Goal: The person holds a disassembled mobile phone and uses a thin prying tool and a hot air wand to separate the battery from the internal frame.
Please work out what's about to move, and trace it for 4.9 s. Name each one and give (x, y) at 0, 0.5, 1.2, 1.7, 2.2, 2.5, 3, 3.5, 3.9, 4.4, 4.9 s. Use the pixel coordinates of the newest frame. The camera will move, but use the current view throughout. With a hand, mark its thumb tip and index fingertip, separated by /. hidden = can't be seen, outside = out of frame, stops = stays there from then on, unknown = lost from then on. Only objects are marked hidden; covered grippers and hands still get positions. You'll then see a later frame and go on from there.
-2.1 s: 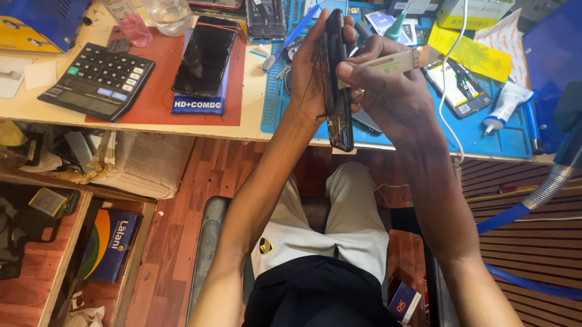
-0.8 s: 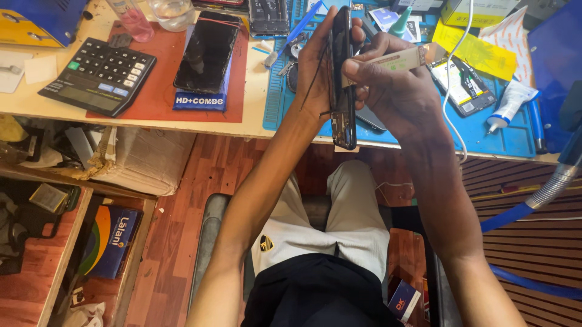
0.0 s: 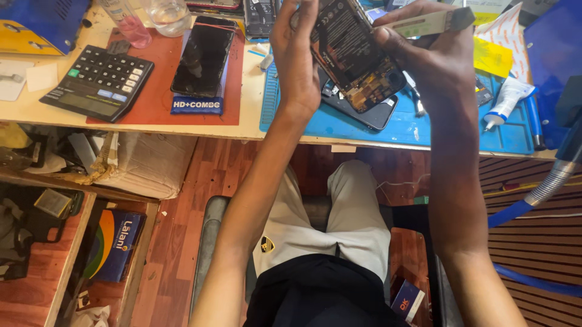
disassembled phone frame: (355, 53) (369, 56) (369, 70) (362, 68) (362, 73) (364, 72) (360, 67) (368, 77) (367, 84) (362, 90) (360, 90)
thin prying card: (420, 25) (405, 20) (405, 42) (406, 48) (412, 54) (406, 62) (396, 57) (435, 50) hidden hidden hidden
teal squeeze bottle: (395, 25) (395, 25) (395, 25) (395, 25) (395, 25) (395, 25) (395, 25) (395, 25) (395, 25) (391, 14) (385, 11)
left hand: (309, 3)/(319, 4) (349, 58)/(356, 20) (364, 49)/(355, 44) (363, 46)/(351, 47) (361, 49)/(351, 53) (363, 55)/(348, 62) (357, 60)/(342, 65) (340, 72)/(346, 69) (329, 76)/(334, 74) (328, 82)/(332, 81) (327, 81)/(332, 80)
right hand: (377, 37)/(384, 28) (375, 40)/(387, 22) (373, 56)/(382, 43) (380, 56)/(382, 49) (380, 60)/(383, 54) (372, 71)/(377, 64) (373, 71)/(379, 64) (423, 48)/(433, 39) (357, 53)/(368, 23) (373, 27)/(383, 16) (370, 26)/(379, 10)

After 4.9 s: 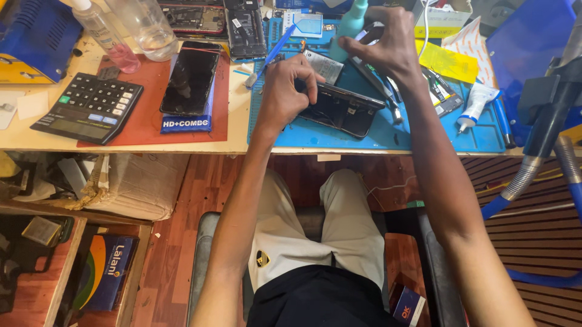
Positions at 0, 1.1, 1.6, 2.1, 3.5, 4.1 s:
disassembled phone frame: (338, 103) (333, 95) (335, 60) (319, 66) (307, 44) (301, 58)
black phone battery: hidden hidden hidden (321, 72) (349, 51) (381, 32)
teal squeeze bottle: (349, 33) (321, 42) stops
left hand: (307, 97)/(311, 95) (320, 78)/(325, 62) (318, 69)/(313, 50) (306, 45)/(327, 45) (329, 61)/(297, 21) (321, 55)/(300, 17)
right hand: (343, 44)/(350, 29) (360, 115)/(359, 95) (352, 74)/(350, 67) (334, 43)/(328, 27) (335, 52)/(341, 37) (389, 8)/(382, 2)

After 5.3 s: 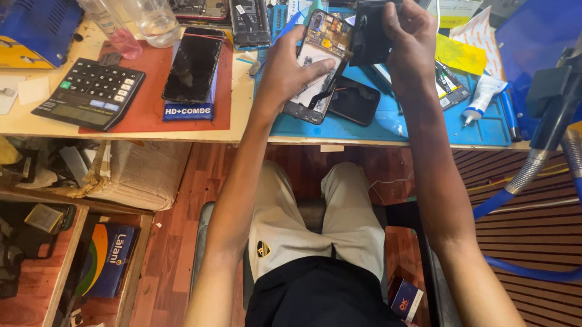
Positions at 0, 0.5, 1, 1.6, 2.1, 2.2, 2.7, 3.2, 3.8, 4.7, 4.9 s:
disassembled phone frame: (318, 68) (339, 94) (341, 93) (341, 93) (341, 93) (341, 93) (341, 93) (354, 81) (330, 64) (337, 61) (336, 56)
black phone battery: (371, 35) (371, 38) (371, 13) (349, 33) (350, 28) (350, 28) (354, 28) (385, 7) (405, 9) hidden hidden
left hand: (332, 64)/(319, 44) (346, 68)/(336, 47) (351, 42)/(350, 36) (345, 22)/(333, 4) (334, 35)/outside (338, 34)/outside (349, 29)/outside (355, 119)/(338, 80) (343, 86)/(329, 38) (335, 56)/(332, 26) (333, 48)/(326, 9)
right hand: (386, 6)/(377, 6) (389, 9)/(403, 0) (364, 14)/(377, 4) (362, 16)/(366, 11) (357, 21)/(371, 22) (359, 18)/(371, 22) (366, 12)/(370, 18) outside/(400, 2) (418, 0)/(405, 2) (345, 67)/(351, 53) (362, 36)/(357, 33)

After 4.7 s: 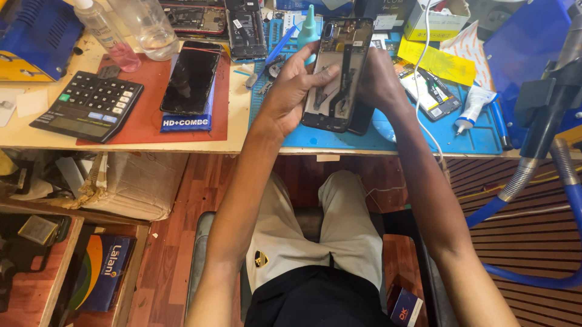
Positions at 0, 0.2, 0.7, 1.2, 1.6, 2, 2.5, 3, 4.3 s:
disassembled phone frame: (336, 74) (336, 71) (328, 60) (301, 34) (330, 88) (315, 94) (312, 109) (311, 110) (313, 115)
dark gray pen-shaped electric screwdriver: (376, 82) (376, 82) (376, 82) (376, 82) (376, 82) (376, 82) (367, 75) (417, 76) (451, 89)
left hand: (335, 69)/(331, 41) (333, 62)/(326, 25) (320, 52)/(311, 14) (257, 44)/(287, 13) (300, 43)/(356, 59) (303, 50)/(340, 46) (302, 39)/(340, 53) (302, 44)/(336, 54) (307, 41)/(338, 60)
right hand: (344, 78)/(350, 65) (360, 50)/(356, 47) (372, 22)/(359, 25) (359, 50)/(350, 40) (371, 47)/(362, 41) (360, 60)/(367, 50) (364, 63)/(365, 60) (410, 29)/outside (388, 40)/(412, 23)

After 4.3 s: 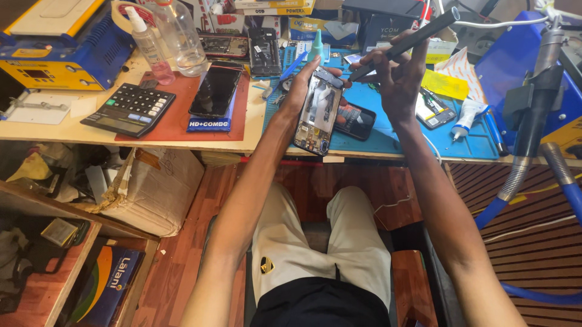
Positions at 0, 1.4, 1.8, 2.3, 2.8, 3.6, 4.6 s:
disassembled phone frame: (319, 111) (321, 109) (320, 93) (317, 100) (317, 102) (316, 100) (316, 105)
left hand: (316, 55)/(341, 72) (316, 54)/(344, 70) (325, 34)/(350, 54) (321, 39)/(345, 61) (326, 46)/(347, 70) stops
right hand: (378, 51)/(397, 38) (382, 55)/(400, 43) (388, 33)/(410, 17) (382, 36)/(403, 19) (391, 46)/(408, 34) (401, 49)/(440, 18) (381, 52)/(398, 38)

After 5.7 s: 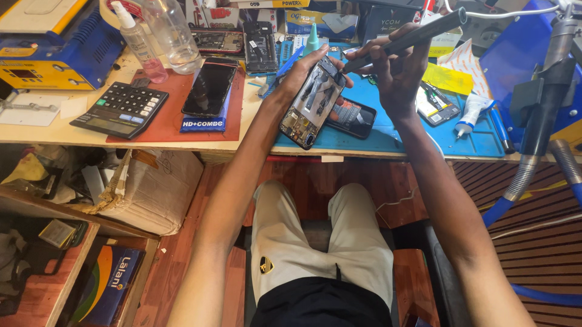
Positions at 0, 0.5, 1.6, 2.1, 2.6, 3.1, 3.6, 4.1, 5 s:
disassembled phone frame: (313, 103) (311, 105) (313, 101) (309, 94) (309, 96) (313, 99) (313, 98) (312, 85) (311, 85)
dark gray pen-shaped electric screwdriver: (405, 41) (407, 40) (407, 30) (410, 25) (417, 31) (414, 33) (393, 43) stops
left hand: (323, 43)/(342, 67) (323, 46)/(341, 72) (335, 42)/(347, 68) (337, 35)/(344, 62) (337, 39)/(349, 70) (341, 44)/(354, 75) (361, 63)/(351, 79) (328, 31)/(353, 57) (325, 28)/(351, 58)
right hand: (376, 47)/(396, 39) (379, 47)/(399, 33) (381, 34)/(403, 21) (378, 32)/(401, 20) (386, 36)/(410, 19) (398, 29)/(416, 15) (399, 24)/(415, 4) (404, 27)/(419, 8) (391, 34)/(419, 8)

